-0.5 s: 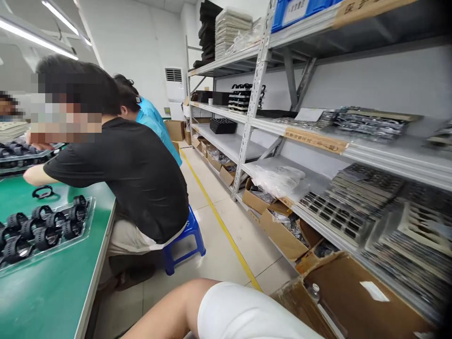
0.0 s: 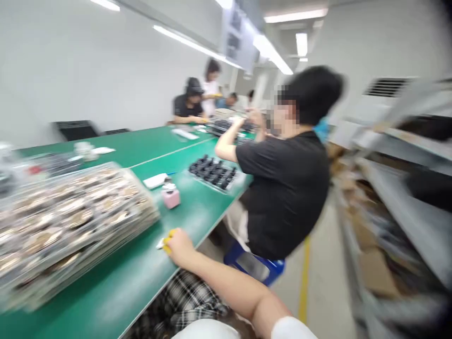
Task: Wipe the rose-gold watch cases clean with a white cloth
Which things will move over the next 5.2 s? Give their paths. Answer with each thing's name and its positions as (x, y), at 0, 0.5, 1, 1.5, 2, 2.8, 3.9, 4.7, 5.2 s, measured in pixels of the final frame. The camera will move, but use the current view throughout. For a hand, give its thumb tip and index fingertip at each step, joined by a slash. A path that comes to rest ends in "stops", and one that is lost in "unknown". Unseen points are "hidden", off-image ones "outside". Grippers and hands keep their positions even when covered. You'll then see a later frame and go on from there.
white cloth: (161, 244) (169, 183) (172, 188) (139, 159) (129, 169) (73, 213) (69, 218) (77, 206) (82, 208)
rose-gold watch case: hidden (103, 193) (103, 193) (103, 193) (101, 191) (80, 220) (79, 214) (75, 211) (75, 215)
right hand: (152, 263)/(154, 249) (169, 185)/(167, 186) (173, 190)/(174, 190) (134, 155)/(140, 155) (123, 166)/(123, 166) (82, 212)/(59, 207) (77, 208)/(65, 204) (79, 206)/(62, 198) (83, 203)/(69, 199)

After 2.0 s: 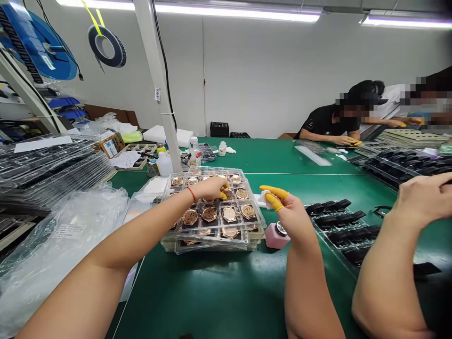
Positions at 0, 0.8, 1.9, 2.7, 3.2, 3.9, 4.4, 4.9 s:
white cloth: (267, 198) (220, 232) (215, 234) (225, 228) (228, 234) (218, 242) (226, 232) (222, 229)
rose-gold watch case: (227, 194) (215, 228) (217, 224) (217, 222) (217, 229) (220, 231) (219, 228) (213, 221)
left hand: (223, 196)/(225, 193) (224, 232)/(222, 232) (221, 225)/(223, 223) (222, 229)/(221, 221) (214, 229)/(216, 223) (210, 224)/(217, 231) (220, 234)/(223, 224) (211, 225)/(218, 220)
right hand: (265, 193)/(261, 189) (223, 230)/(216, 224) (221, 225)/(217, 218) (224, 225)/(219, 214) (229, 226)/(223, 218) (215, 242)/(218, 234) (227, 230)/(221, 225) (221, 228)/(219, 219)

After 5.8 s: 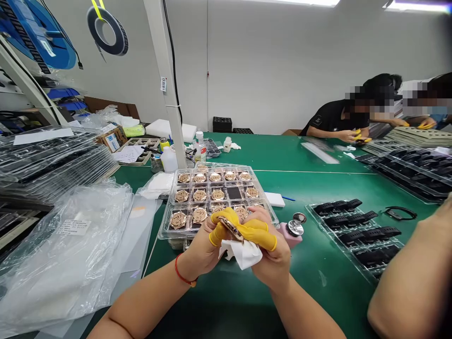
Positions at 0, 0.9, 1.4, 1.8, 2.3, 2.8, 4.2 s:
white cloth: (242, 252) (270, 223) (243, 228) (251, 221) (245, 240) (262, 231) (254, 247)
rose-gold watch case: (231, 229) (226, 210) (232, 222) (236, 218) (226, 229) (237, 225) (235, 236)
left hand: (236, 234)/(237, 228) (230, 208)/(234, 208) (237, 243)/(243, 206) (238, 228)/(244, 207) (224, 226)/(227, 229) (230, 228)/(233, 222) unknown
right hand: (238, 237)/(235, 240) (253, 218)/(250, 215) (240, 221)/(230, 229) (242, 212)/(231, 219) (236, 228)/(232, 223) (245, 221)/(241, 215) (243, 262)/(228, 224)

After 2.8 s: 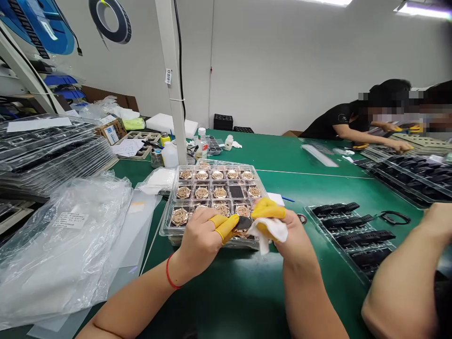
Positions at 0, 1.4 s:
white cloth: (268, 232) (261, 248)
rose-gold watch case: (242, 224) (241, 235)
right hand: (251, 221)/(247, 215) (250, 263)/(234, 223)

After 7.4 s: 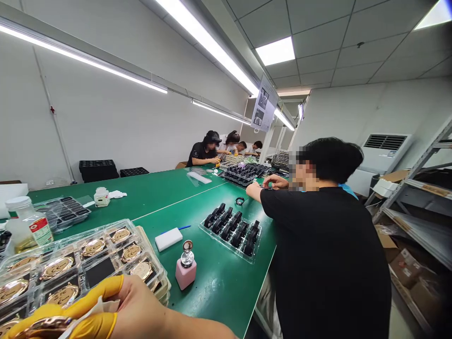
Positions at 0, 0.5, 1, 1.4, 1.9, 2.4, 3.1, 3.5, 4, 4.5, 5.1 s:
white cloth: (88, 316) (80, 337) (107, 287) (104, 320) (115, 308) outside (134, 307) (121, 310) (105, 303) (106, 322) (187, 225)
rose-gold watch case: (51, 325) (59, 323) (67, 321) (73, 320) (72, 332) (76, 332) (91, 326) (72, 334) outside outside (107, 264)
right hand: outside/(65, 334) outside/(52, 319) (105, 281)/(102, 277) (94, 314)/(105, 290) (93, 302)/(87, 307) outside/(97, 337) (127, 307)/(122, 315) (111, 326)/(100, 336) (83, 325)/(97, 304) (93, 333)/(93, 321) (181, 221)/(182, 219)

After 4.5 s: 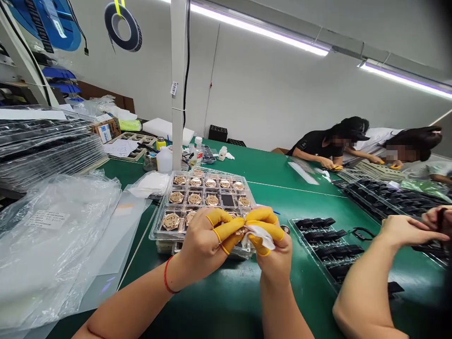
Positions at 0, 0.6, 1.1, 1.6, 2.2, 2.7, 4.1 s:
white cloth: (258, 236) (325, 216) (294, 215) (286, 207) (254, 217) (254, 221) (262, 234)
rose-gold watch case: (240, 231) (238, 198) (231, 200) stops
rose-gold watch case: (244, 202) (244, 202) (244, 202) (251, 200) (240, 225) (244, 231) (237, 227)
left hand: (238, 228)/(243, 224) (237, 199)/(243, 198) (230, 194)/(226, 199) (249, 203)/(248, 201) (256, 239)/(251, 226) (248, 238)/(234, 239) (243, 233)/(245, 225)
right hand: (250, 235)/(251, 228) (325, 208)/(315, 206) (293, 207)/(281, 201) (282, 205)/(276, 201) (248, 215)/(245, 210) (246, 215)/(240, 223) (251, 235)/(247, 224)

